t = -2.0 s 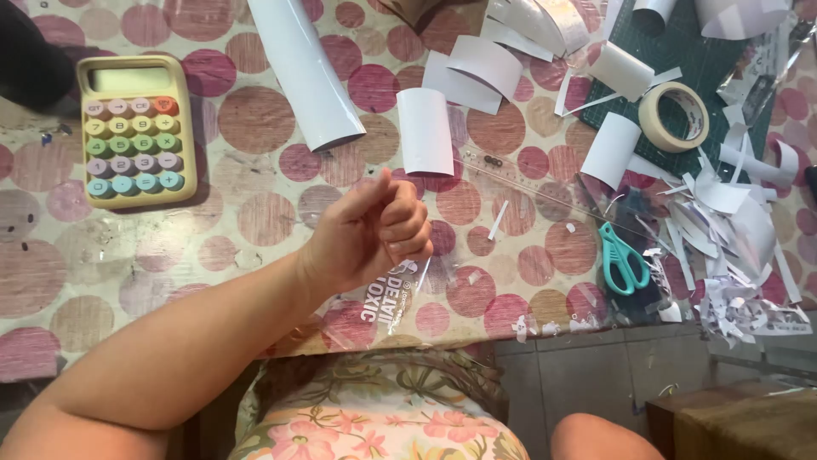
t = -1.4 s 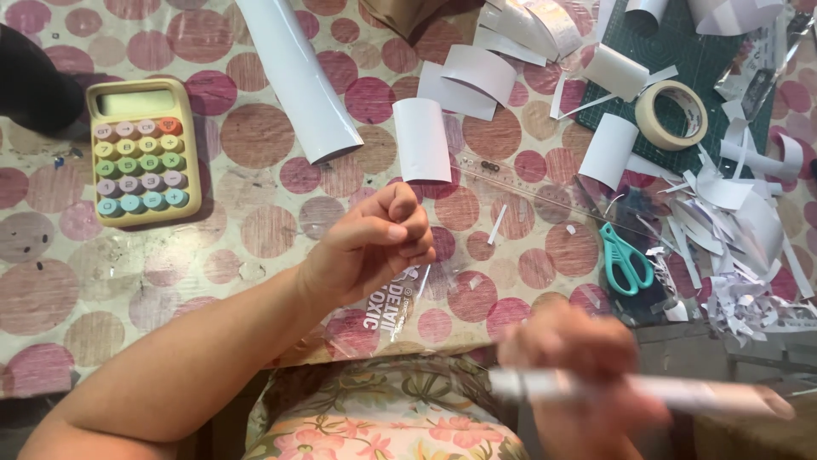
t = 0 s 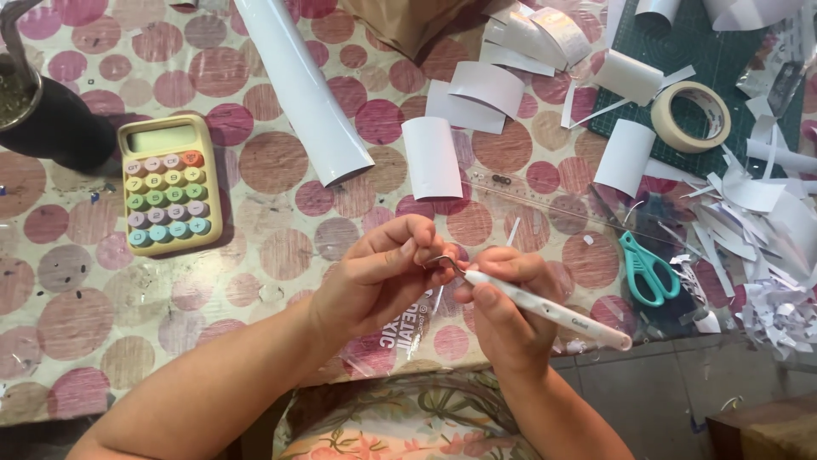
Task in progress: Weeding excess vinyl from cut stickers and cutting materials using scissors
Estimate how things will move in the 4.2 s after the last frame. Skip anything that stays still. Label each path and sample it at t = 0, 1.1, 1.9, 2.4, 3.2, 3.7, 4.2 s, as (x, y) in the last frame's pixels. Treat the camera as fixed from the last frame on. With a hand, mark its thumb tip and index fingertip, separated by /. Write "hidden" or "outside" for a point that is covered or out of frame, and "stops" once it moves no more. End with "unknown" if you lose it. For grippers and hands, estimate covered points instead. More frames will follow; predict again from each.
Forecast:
white weeding hook tool: (536, 304) (533, 318) (531, 314) (536, 317) (521, 331) (505, 312) (502, 313)
clear sheet with white skull and lettering decal: (406, 321) (406, 321) (406, 321) (406, 321) (390, 307) stops
left hand: (414, 250)/(423, 244) (413, 248)/(422, 243) (412, 246)/(420, 243) (413, 240)/(421, 239) (373, 290)/(376, 283) (366, 313)/(364, 303) (365, 301)/(355, 307)
right hand: (483, 287)/(489, 273) (472, 292)/(481, 283) (470, 290)/(479, 282) (476, 295)/(484, 284) (462, 318)/(473, 308) (449, 316)/(455, 304) (452, 319)/(458, 306)

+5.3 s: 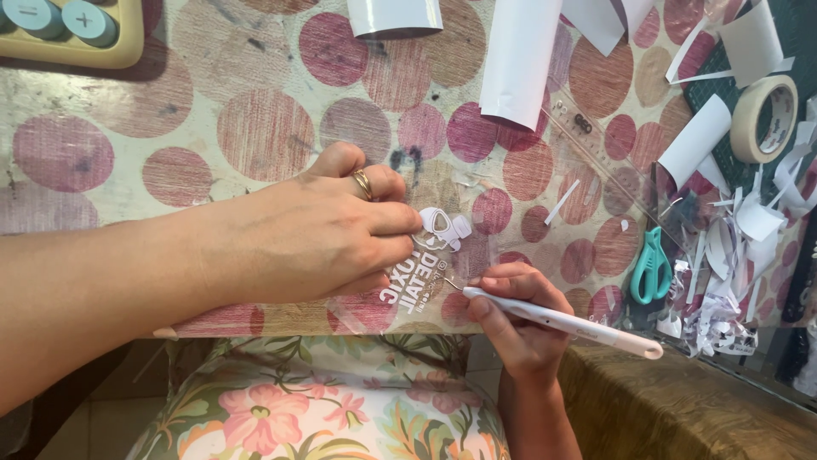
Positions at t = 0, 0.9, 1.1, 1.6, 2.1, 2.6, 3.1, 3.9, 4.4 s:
white weeding hook tool: (553, 318) (555, 303) (556, 290) (563, 298) (589, 307) (585, 335) (566, 372) (567, 363) (568, 358)
clear sheet with white skull and lettering decal: (417, 267) (417, 267) (417, 267) (417, 267) (417, 267) (417, 267) (421, 265) (426, 262) (430, 244)
left hand: (395, 265)/(374, 257) (393, 266)/(377, 255) (392, 269)/(378, 255) (391, 272)/(377, 254) (385, 291)/(370, 261) (376, 286)/(375, 259) (377, 284)/(362, 262) (389, 351)/(389, 329) (393, 331)/(425, 306)
right hand: (477, 302)/(488, 291) (478, 288)/(488, 281) (480, 279)/(490, 281) (487, 283)/(496, 280) (544, 292)/(539, 284) (524, 306)/(534, 302) (503, 319)/(519, 319) (506, 313)/(523, 316) (503, 311)/(517, 312)

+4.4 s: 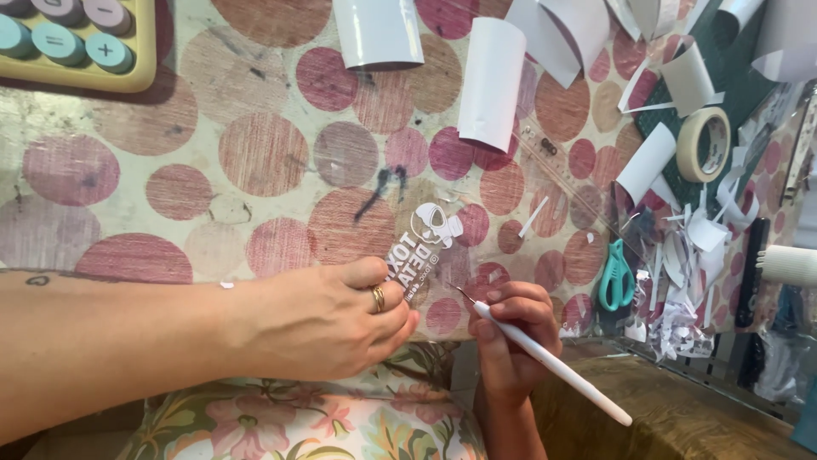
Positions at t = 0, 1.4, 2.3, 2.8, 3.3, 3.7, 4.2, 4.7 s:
white weeding hook tool: (544, 356) (533, 336) (520, 345) stops
left hand: (383, 337)/(412, 313) (378, 319)/(397, 306) (371, 329)/(407, 304) (368, 334)/(406, 305) stops
right hand: (484, 316)/(497, 316) (464, 307)/(478, 307) (454, 305)/(472, 314) stops

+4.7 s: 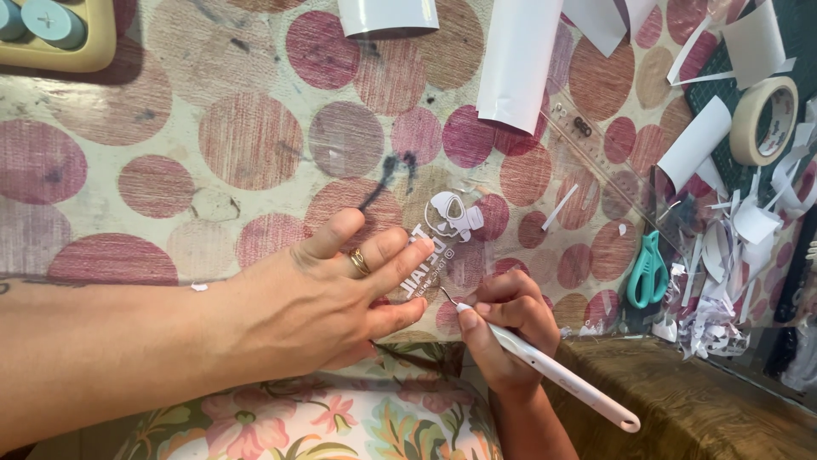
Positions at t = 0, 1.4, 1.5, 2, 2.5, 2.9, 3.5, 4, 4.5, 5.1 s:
white weeding hook tool: (537, 359) (549, 376) (546, 381) (513, 412) (536, 356) (530, 351) (529, 346) (519, 364) (526, 353) (522, 353)
clear sheet with white skull and lettering decal: (423, 250) (415, 251) (416, 250) (394, 247) stops
left hand: (372, 339)/(413, 306) (385, 294)/(376, 297) (389, 299)/(380, 300) (416, 329)/(383, 329) (381, 351)/(372, 347) (388, 358)/(394, 343) (383, 346)/(391, 334) (378, 347)/(394, 334) (377, 350)/(394, 335) (371, 347)/(389, 334)
right hand: (466, 309)/(489, 323) (494, 332)/(506, 333) (491, 337)/(503, 337) (450, 370)/(471, 368) (470, 306)/(491, 311) (458, 305)/(480, 308) (458, 301)/(479, 306) (449, 305)/(470, 314) stops

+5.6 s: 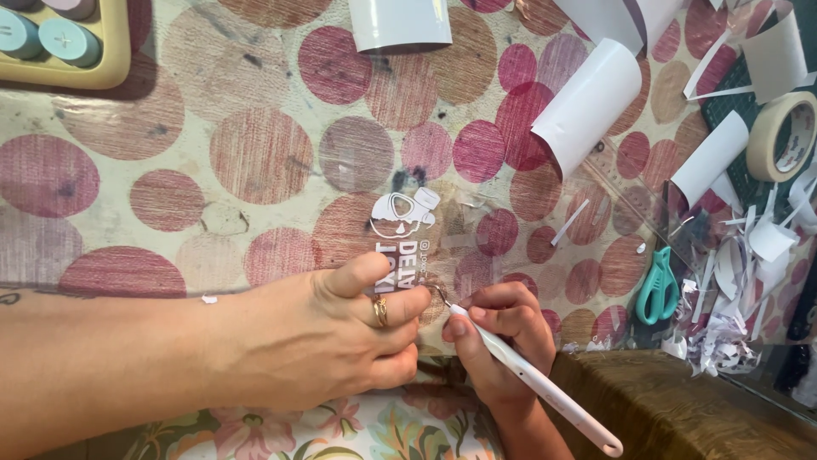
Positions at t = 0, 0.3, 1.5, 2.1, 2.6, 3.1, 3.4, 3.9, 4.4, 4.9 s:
white weeding hook tool: (527, 373) (521, 379) (514, 383) (550, 361) (553, 366) (556, 369) (559, 369) (561, 370) (564, 358) (538, 339)
clear sheet with white skull and lettering decal: (398, 257) (398, 257) (398, 257) (402, 257) (405, 261) (409, 247) (405, 246) (399, 266) (380, 266) (380, 266)
left hand: (362, 363)/(398, 352) (366, 371)/(398, 348) (358, 382)/(395, 356) (366, 353)/(399, 344) (392, 356)/(404, 348) (402, 345)/(409, 340) (406, 350)/(423, 338) (409, 348)/(416, 334) (420, 330)/(433, 315) (421, 343)/(426, 339)
right hand: (457, 316)/(479, 327) (452, 321)/(473, 329) (450, 333)/(472, 339) (485, 314)/(505, 322) (491, 319)/(509, 323) (497, 321)/(513, 326) (501, 321)/(516, 326) (502, 322)/(517, 325) (514, 328)/(523, 325) (499, 319)/(502, 317)

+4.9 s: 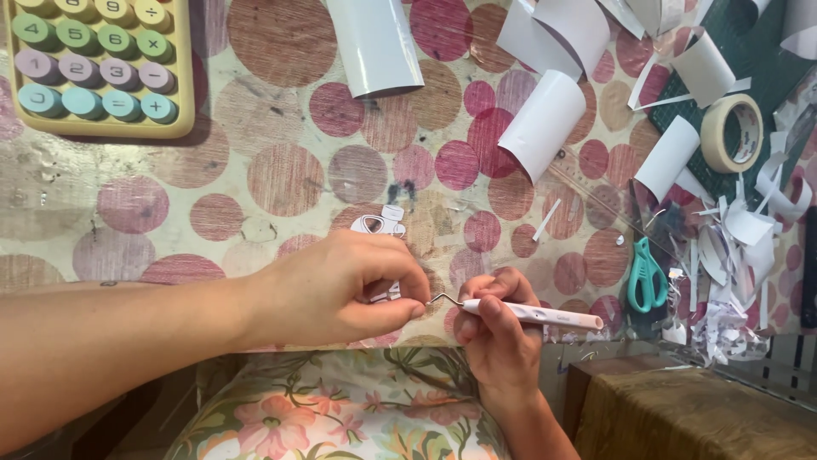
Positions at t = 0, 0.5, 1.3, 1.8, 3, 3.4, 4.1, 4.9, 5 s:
white weeding hook tool: (525, 313) (516, 309) (526, 336) (527, 353) (469, 404) (500, 388) (493, 390) stops
left hand: (416, 310)/(421, 309) (411, 302)/(417, 305) (414, 299)/(410, 302) (417, 295)/(410, 304) (423, 295)/(412, 306) stops
right hand: (487, 298)/(492, 299) (482, 295)/(483, 300) (482, 316)/(491, 312) (480, 325)/(490, 318) (425, 353)/(448, 359) (452, 342)/(477, 346) (448, 351)/(473, 351) stops

